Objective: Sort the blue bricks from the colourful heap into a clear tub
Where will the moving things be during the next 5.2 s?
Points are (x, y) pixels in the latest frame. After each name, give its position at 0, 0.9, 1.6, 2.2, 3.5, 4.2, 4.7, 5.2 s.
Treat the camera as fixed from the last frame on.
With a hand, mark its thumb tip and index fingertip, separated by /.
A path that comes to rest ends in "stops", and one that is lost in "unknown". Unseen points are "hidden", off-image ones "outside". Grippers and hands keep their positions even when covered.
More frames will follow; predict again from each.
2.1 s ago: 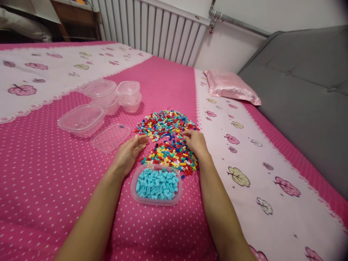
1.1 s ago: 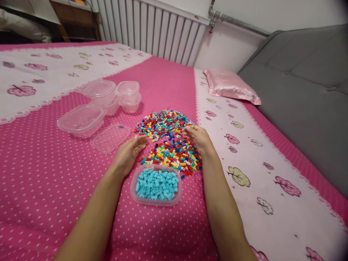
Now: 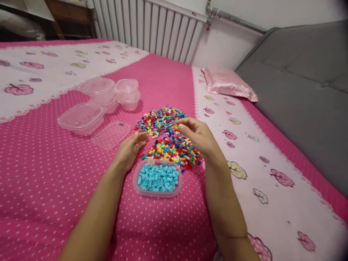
left hand: (139, 133)/(146, 135) (132, 157)/(136, 157) (134, 175)/(137, 167) (140, 139)/(142, 135) (152, 131)/(156, 131) (150, 120)/(154, 117) (156, 133)/(156, 133) (155, 135)/(155, 135)
right hand: (178, 126)/(175, 125) (183, 179)/(205, 159) (182, 180)/(204, 159) unknown

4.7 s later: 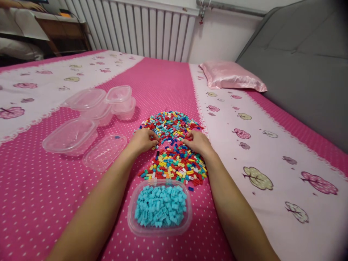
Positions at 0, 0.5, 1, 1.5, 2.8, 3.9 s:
handful of light blue bricks: (146, 130) (145, 130) (145, 129) hidden (140, 135) hidden
left hand: (157, 142)/(158, 142) (156, 145)/(157, 144) (147, 128)/(145, 125) (156, 140)/(155, 139) (143, 125)/(146, 122) (158, 151)/(158, 149)

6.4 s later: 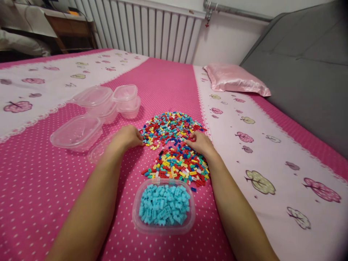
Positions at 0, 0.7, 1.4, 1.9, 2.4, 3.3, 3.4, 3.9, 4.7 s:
left hand: (142, 144)/(141, 143) (149, 133)/(146, 134) (145, 124)/(142, 126) (146, 142)/(143, 144) (151, 132)/(147, 134) unknown

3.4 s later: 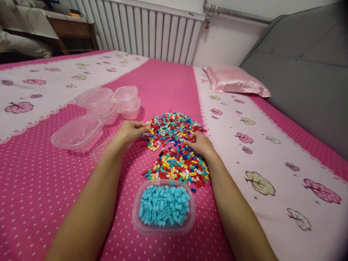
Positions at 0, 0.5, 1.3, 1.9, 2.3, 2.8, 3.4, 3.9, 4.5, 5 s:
handful of light blue bricks: hidden hidden hidden (140, 131) (134, 128) hidden hidden hidden (161, 141) hidden
left hand: (151, 128)/(150, 129) (152, 139)/(153, 137) (152, 143)/(154, 143) (152, 125)/(147, 128) (136, 118)/(140, 120) (149, 134)/(148, 132) (148, 138)/(149, 135) (155, 127)/(151, 130) (166, 128)/(173, 137) (202, 200)/(186, 211)

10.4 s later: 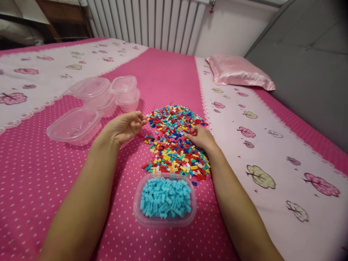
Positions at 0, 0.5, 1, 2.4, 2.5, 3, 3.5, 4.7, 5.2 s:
left hand: (143, 120)/(141, 116) (148, 145)/(152, 141) (155, 140)/(155, 139) (150, 137)/(149, 138) (153, 132)/(150, 133) (147, 122)/(152, 116) (158, 132)/(159, 130) (152, 120)/(154, 120) (156, 136)/(156, 136)

